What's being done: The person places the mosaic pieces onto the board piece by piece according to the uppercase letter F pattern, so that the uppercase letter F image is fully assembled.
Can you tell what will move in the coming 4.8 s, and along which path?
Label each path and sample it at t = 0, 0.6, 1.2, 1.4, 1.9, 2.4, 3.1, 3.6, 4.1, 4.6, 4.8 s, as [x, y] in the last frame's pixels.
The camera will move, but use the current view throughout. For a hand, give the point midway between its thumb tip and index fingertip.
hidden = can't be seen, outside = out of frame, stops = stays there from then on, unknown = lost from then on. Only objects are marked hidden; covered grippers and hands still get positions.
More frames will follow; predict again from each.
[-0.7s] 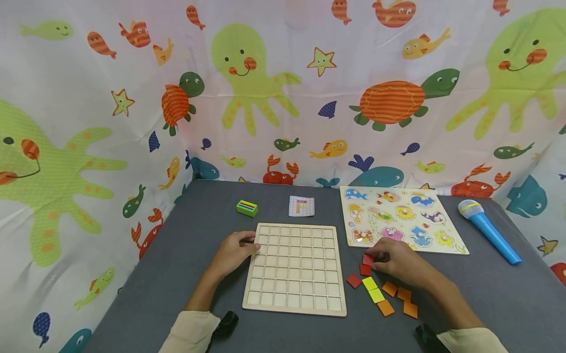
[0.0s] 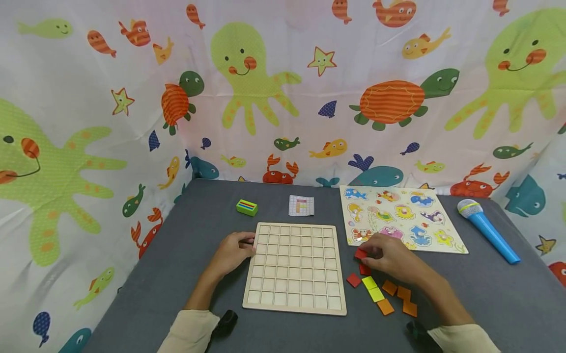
red square tile: [361, 254] [335, 250] [316, 247] [311, 245] [300, 242] [292, 238] [286, 238] stops
right hand: [360, 254] [335, 249] [317, 247] [312, 245] [303, 242] [294, 238] [288, 238] [287, 238] [287, 239] [290, 236] [295, 237]

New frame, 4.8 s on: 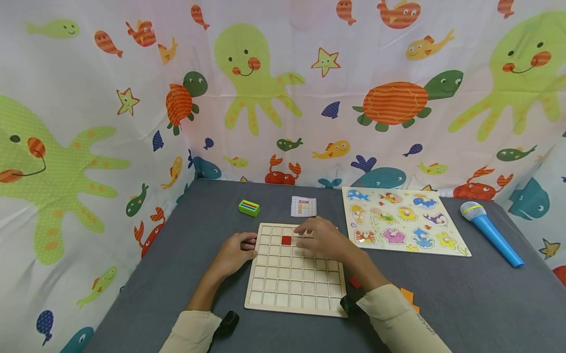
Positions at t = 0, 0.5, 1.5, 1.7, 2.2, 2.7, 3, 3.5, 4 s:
red square tile: [368, 270] [368, 270] [368, 270] [368, 270] [368, 270] [367, 270] [367, 269] [359, 263] [341, 256]
right hand: [298, 237] [318, 244] [358, 262] [364, 263] [368, 268] [366, 270] [366, 270] [358, 264] [341, 256]

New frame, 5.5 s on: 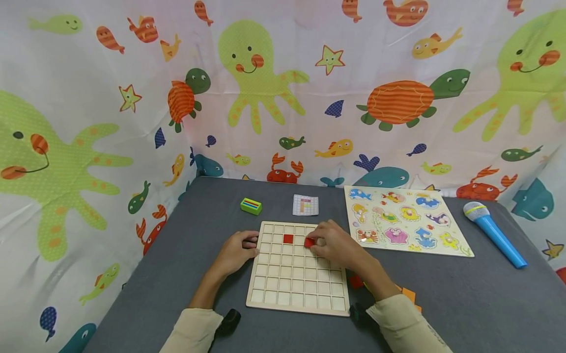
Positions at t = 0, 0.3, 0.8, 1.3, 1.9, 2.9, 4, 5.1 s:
red square tile: [310, 243] [304, 241] [301, 239] stops
red square tile: [356, 281] [356, 281] [356, 281] [356, 281] [356, 281] [356, 281] [358, 281] [337, 257]
right hand: [311, 243] [308, 240] [303, 239] [301, 239] [313, 241] [350, 269] [355, 279] [336, 257]

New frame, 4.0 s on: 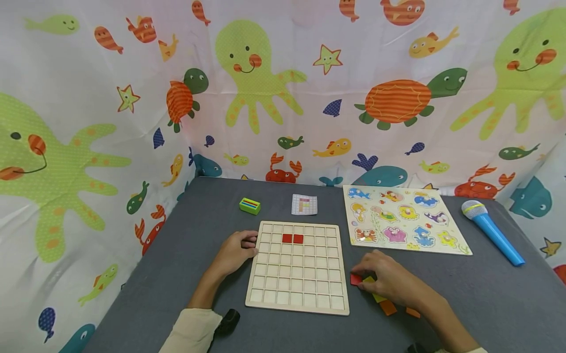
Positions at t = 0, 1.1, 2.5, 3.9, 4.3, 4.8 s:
red square tile: [356, 279] [336, 256] [310, 240] stops
right hand: [354, 278] [335, 256] [313, 239] [320, 244] [340, 253] [370, 266]

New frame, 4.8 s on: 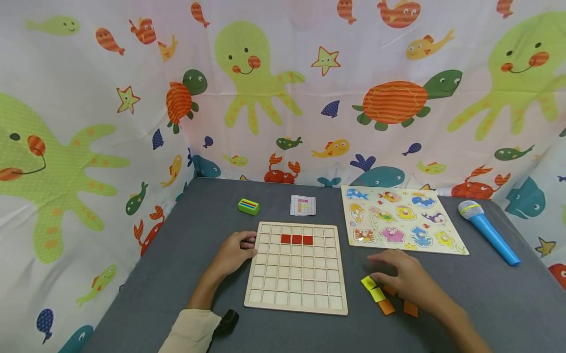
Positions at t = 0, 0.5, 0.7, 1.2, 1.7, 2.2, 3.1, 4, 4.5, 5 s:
orange square tile: [389, 290] [389, 290] [389, 290] [391, 286] [391, 285] [385, 281] [338, 263] [297, 249] [289, 246] [286, 248]
right hand: [369, 266] [388, 277] [389, 279] [389, 283] [389, 286] [383, 281] [339, 261] [298, 248] [289, 246] [287, 246]

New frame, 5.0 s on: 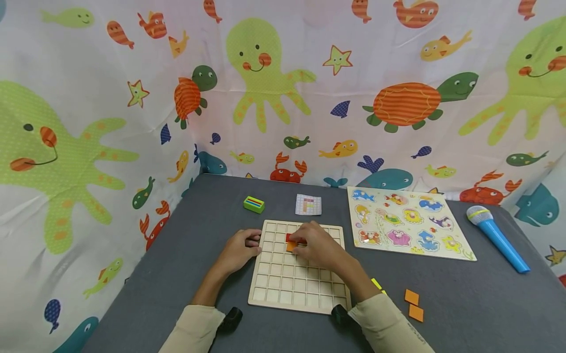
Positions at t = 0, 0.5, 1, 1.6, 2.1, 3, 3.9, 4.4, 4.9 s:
right hand: [292, 246] [292, 245] [291, 246] [302, 246] [337, 256] [400, 282] [411, 289] [409, 293] [410, 294]

